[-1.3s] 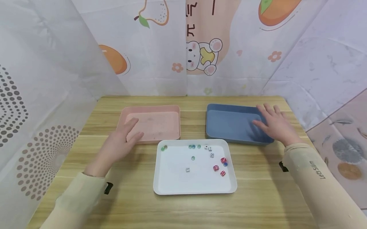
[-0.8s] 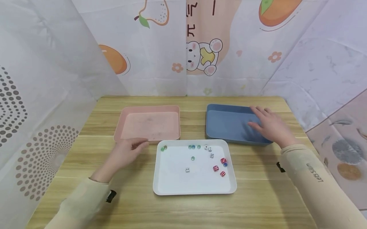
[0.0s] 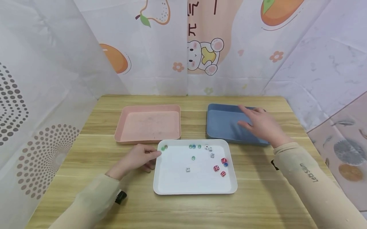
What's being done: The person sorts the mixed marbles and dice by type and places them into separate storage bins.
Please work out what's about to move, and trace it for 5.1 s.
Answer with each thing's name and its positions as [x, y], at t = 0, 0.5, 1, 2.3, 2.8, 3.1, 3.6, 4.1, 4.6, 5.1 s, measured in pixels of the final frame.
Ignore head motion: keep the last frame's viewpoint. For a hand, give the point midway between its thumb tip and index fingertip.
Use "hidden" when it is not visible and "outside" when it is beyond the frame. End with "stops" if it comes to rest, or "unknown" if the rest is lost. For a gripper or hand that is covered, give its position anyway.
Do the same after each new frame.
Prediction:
green glass marble: [193, 158] [193, 158] [193, 158] [193, 158] [193, 158] [193, 158] [194, 159] [195, 159] [200, 149] [218, 127]
right hand: [239, 115] [229, 118] [219, 124] [205, 151] [200, 157] [197, 160] [195, 162] [197, 163] [200, 151] [217, 128]

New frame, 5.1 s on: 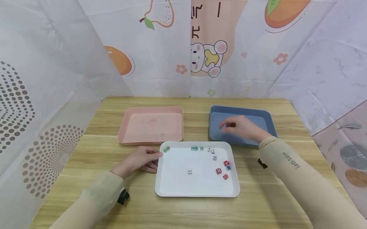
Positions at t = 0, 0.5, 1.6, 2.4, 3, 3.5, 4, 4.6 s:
green glass marble: [221, 129] [235, 121] [253, 125] hidden hidden [264, 122] stops
right hand: [220, 130] [235, 121] [254, 125] [255, 114] [227, 121] [203, 142] [199, 149] [200, 153]

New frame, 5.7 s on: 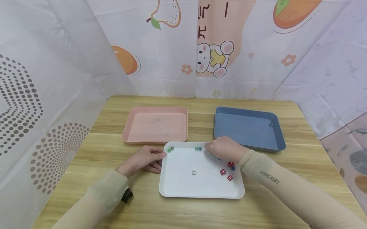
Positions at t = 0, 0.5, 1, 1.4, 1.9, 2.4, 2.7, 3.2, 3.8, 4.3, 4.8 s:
green glass marble: hidden [212, 141] [232, 125] [243, 122] [251, 126] [251, 126] [258, 125] [270, 123] stops
right hand: [210, 152] [212, 145] [231, 126] [243, 122] [252, 126] [253, 124] [254, 119] [229, 124] [203, 146] [201, 152] [200, 155]

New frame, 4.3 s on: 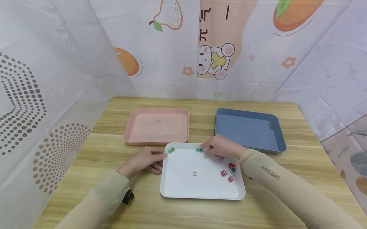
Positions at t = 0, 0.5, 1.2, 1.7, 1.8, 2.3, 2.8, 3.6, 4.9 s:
blue glass marble: [201, 150] [202, 153] [203, 155] [204, 153] [205, 151] [216, 139] [233, 129] [250, 129] hidden
right hand: [201, 153] [200, 156] [201, 158] [203, 155] [204, 153] [216, 141] [233, 130] [251, 130] [243, 124]

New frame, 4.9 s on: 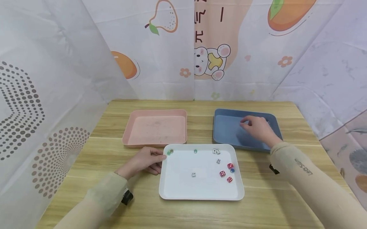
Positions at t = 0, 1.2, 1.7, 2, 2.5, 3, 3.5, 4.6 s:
white die: [193, 174] [193, 174] [193, 174] [193, 173] [193, 172] [191, 167] [178, 146] [163, 130]
left hand: [164, 159] [190, 169] [194, 179] [192, 178] [192, 177] [189, 170] [177, 149] [161, 134]
right hand: [241, 125] [235, 155] [234, 158] stops

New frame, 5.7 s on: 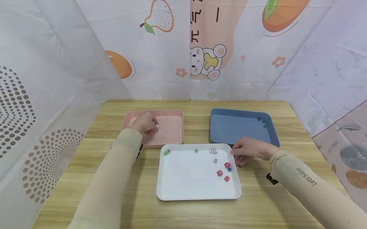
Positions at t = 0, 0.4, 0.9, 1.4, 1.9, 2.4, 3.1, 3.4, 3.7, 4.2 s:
left hand: [155, 129] [153, 131] [153, 132] [159, 126] [181, 131] [206, 148] [222, 164] [223, 168] [222, 171] [220, 176]

